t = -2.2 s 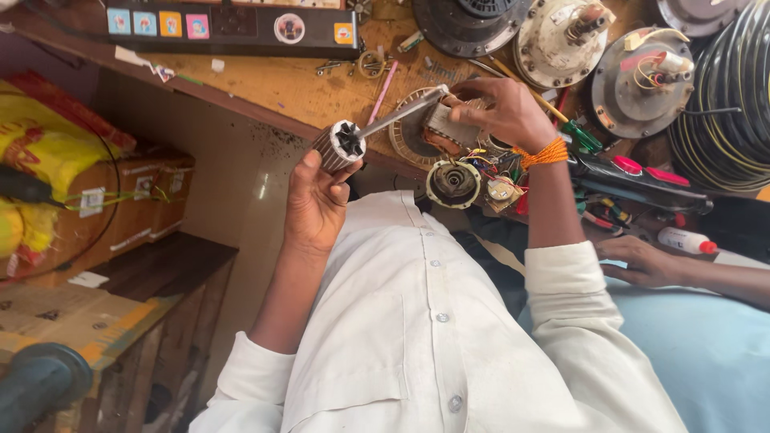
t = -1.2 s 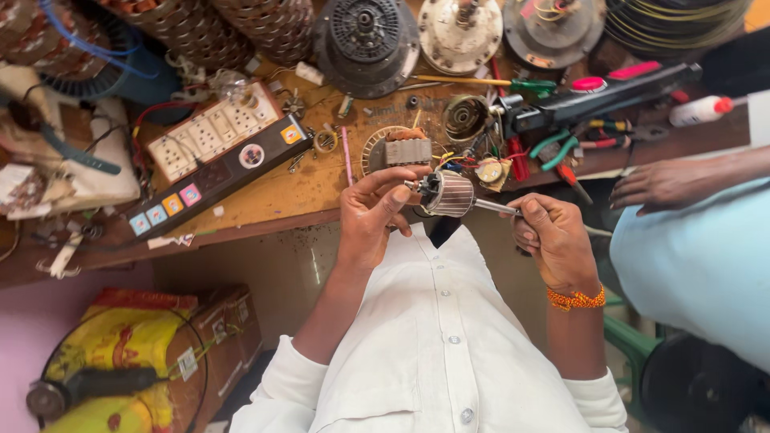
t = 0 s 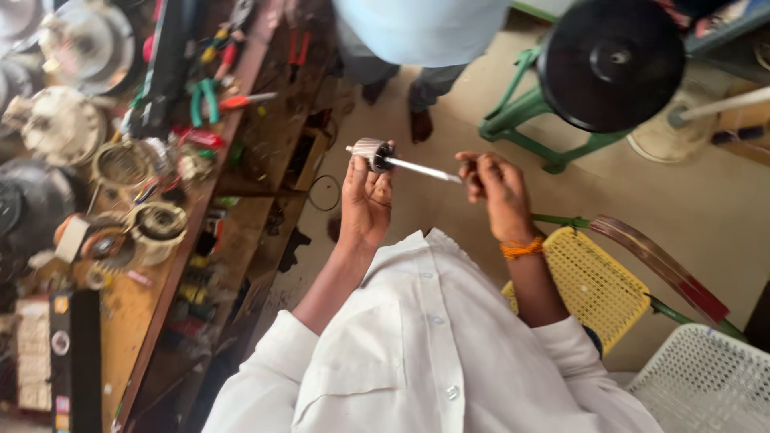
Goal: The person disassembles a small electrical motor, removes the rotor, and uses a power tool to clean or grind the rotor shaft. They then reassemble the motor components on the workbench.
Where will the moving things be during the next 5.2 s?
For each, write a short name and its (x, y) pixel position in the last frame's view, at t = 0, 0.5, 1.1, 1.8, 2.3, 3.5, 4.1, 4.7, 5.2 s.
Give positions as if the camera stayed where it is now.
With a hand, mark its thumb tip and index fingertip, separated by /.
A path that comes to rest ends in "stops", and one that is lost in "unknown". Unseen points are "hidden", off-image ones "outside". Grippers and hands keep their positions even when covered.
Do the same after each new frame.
metal rotor with shaft: (372, 154) (406, 134) (349, 146) (404, 150) (438, 118) outside outside outside outside
small black plastic finned ring: (383, 156) (416, 134) (401, 140) (465, 171) (558, 229) hidden hidden hidden outside
left hand: (357, 155)/(368, 140) (390, 136)/(398, 130) (339, 150)/(340, 141) (411, 163)/(378, 139) (431, 129)/(407, 92) outside outside outside outside
right hand: (477, 160)/(456, 162) (422, 143)/(428, 125) (405, 146)/(407, 135) (480, 166)/(470, 148) (568, 212)/(568, 193) (666, 120)/(662, 111) (708, 77)/(699, 72) outside outside

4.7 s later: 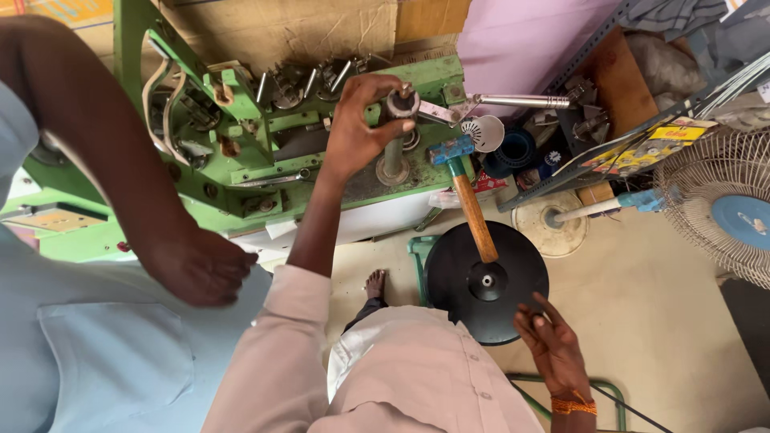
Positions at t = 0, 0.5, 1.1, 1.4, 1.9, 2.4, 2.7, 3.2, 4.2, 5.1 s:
blue-headed hammer with wooden handle: (466, 189) (466, 189) (486, 190) (513, 194) (500, 40) (460, 39) (467, 37) (458, 46) (446, 69) (482, 55)
left hand: (414, 123)/(401, 80) (385, 215)/(394, 227) (441, 127)/(389, 83) (425, 119)/(402, 92) stops
right hand: (537, 319)/(533, 296) (410, 250)/(409, 210) (465, 192)/(483, 148) (503, 168)/(511, 159) (493, 61)/outside (463, 49)/outside (459, 55)/outside (451, 65)/outside (442, 81)/outside (475, 69)/outside

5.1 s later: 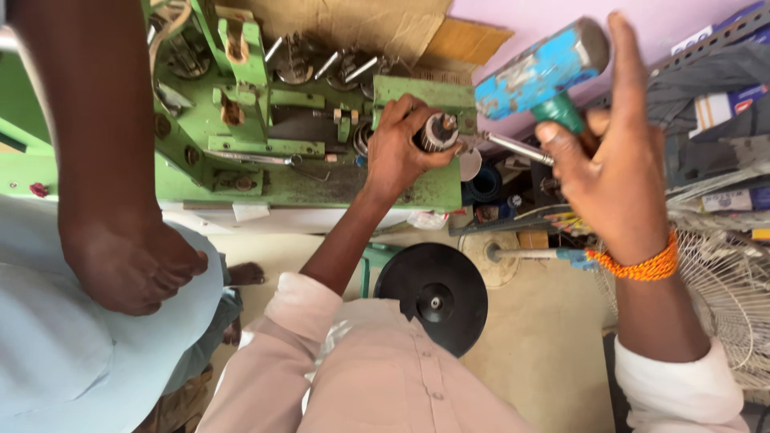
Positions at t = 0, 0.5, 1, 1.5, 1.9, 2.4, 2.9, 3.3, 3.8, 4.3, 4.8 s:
metal rotor with shaft: (438, 132) (439, 136) (438, 133) (436, 130) (441, 49) (431, 111) (440, 244) (447, 376) outside outside outside
blue-headed hammer with wooden handle: (563, 117) (518, 124) (547, 108) (548, 206) (469, 246) (455, 199) (459, 231) (459, 231) (459, 231) hidden hidden
left hand: (456, 151)/(439, 116) (459, 150)/(442, 117) (457, 151)/(438, 117) (456, 148)/(438, 110) (479, 71)/(456, 29) (476, 126)/(448, 96) (475, 257)/(453, 231) outside/(448, 368) outside outside outside
right hand: (548, 127)/(630, 31) (506, 126)/(551, 27) (532, 116)/(600, 16) (545, 184)/(576, 146) (463, 218)/(470, 201) (440, 193)/(468, 170) (494, 321)/(451, 293) (467, 385)/(461, 400) outside outside outside

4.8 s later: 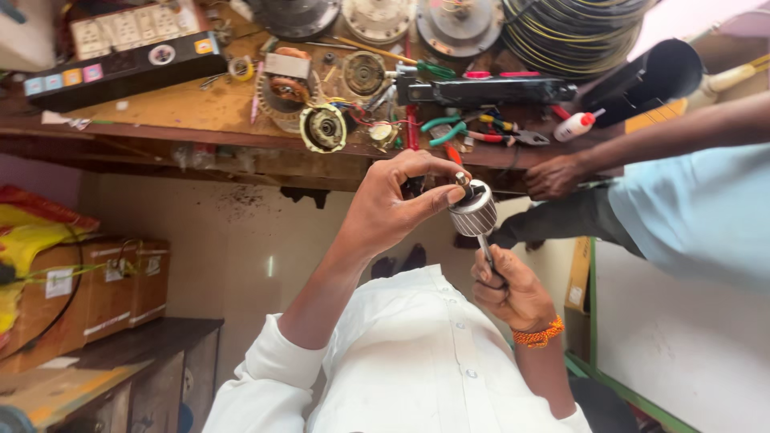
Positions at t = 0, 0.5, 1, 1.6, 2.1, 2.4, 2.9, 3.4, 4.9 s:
metal rotor with shaft: (473, 209) (447, 183) (425, 203) (445, 158) (385, 130) (363, 122) (262, 152) (249, 175) (241, 97)
small black plastic finned ring: (413, 188) (382, 178) (360, 216) (245, 199) (228, 118) (236, 114) stops
left hand: (460, 197)/(461, 178) (427, 179)/(429, 157) (402, 206)/(398, 192) (252, 206)/(235, 191) (236, 125)/(220, 110) (241, 115)/(220, 91) (205, 156)/(212, 112) (248, 170)/(251, 163) (259, 104)/(234, 90)
right hand: (501, 249)/(491, 276) (495, 214)/(474, 227) (482, 206)/(470, 223) (490, 168)/(474, 189) (411, 155)/(400, 170) (383, 147)/(374, 166) (316, 125)/(328, 147) (324, 112)/(319, 135) (445, 204)/(441, 204)

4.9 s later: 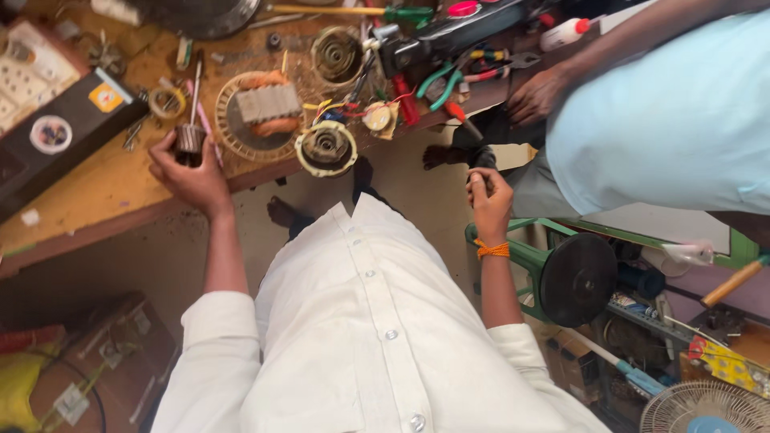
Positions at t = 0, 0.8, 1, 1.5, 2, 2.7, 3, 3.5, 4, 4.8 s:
small green screwdriver: hidden hidden hidden hidden (408, 153) (367, 138) (363, 143) (364, 148) (368, 153) (362, 157)
left hand: (211, 136)/(173, 135) (282, 202)/(282, 200) (300, 196)/(302, 193) (316, 165)/(315, 148) (326, 169)/(326, 150) (319, 169)/(317, 150) (319, 170)/(316, 151) (320, 168)/(317, 151) (319, 169)/(316, 151) (313, 167)/(317, 154)
right hand: (474, 176)/(468, 176) (413, 118)/(415, 106) (403, 128)/(407, 107) (399, 126)/(410, 120) (415, 160)/(421, 145) (378, 130)/(382, 130) (374, 140)/(380, 133) (367, 149)/(378, 142) (371, 153)/(382, 151) (359, 160)/(373, 155)

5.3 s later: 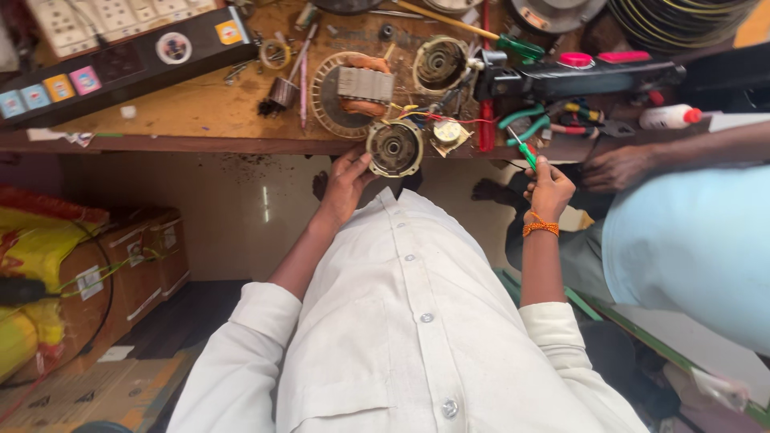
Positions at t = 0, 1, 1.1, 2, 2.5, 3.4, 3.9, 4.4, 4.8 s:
metal rotor with shaft: (283, 93) (283, 93) (283, 93) (282, 87) (295, 188) (359, 191) (360, 153) (359, 129) (360, 126)
small green screwdriver: (526, 152) (533, 151) (547, 162) (554, 131) hidden hidden hidden hidden hidden
left hand: (364, 156)/(375, 146) (276, 92)/(261, 73) (272, 93)/(256, 72) (293, 97)/(277, 66) (289, 193)/(284, 166) (377, 173)/(333, 160) (380, 139)/(347, 130) (373, 118)/(333, 120) (374, 116)/(348, 134)
right hand: (542, 156)/(533, 164) (539, 169)/(540, 156) (549, 177)/(554, 165) (557, 143)/(581, 129) (534, 57)/(521, 56) (440, 4)/(433, 7) outside outside outside

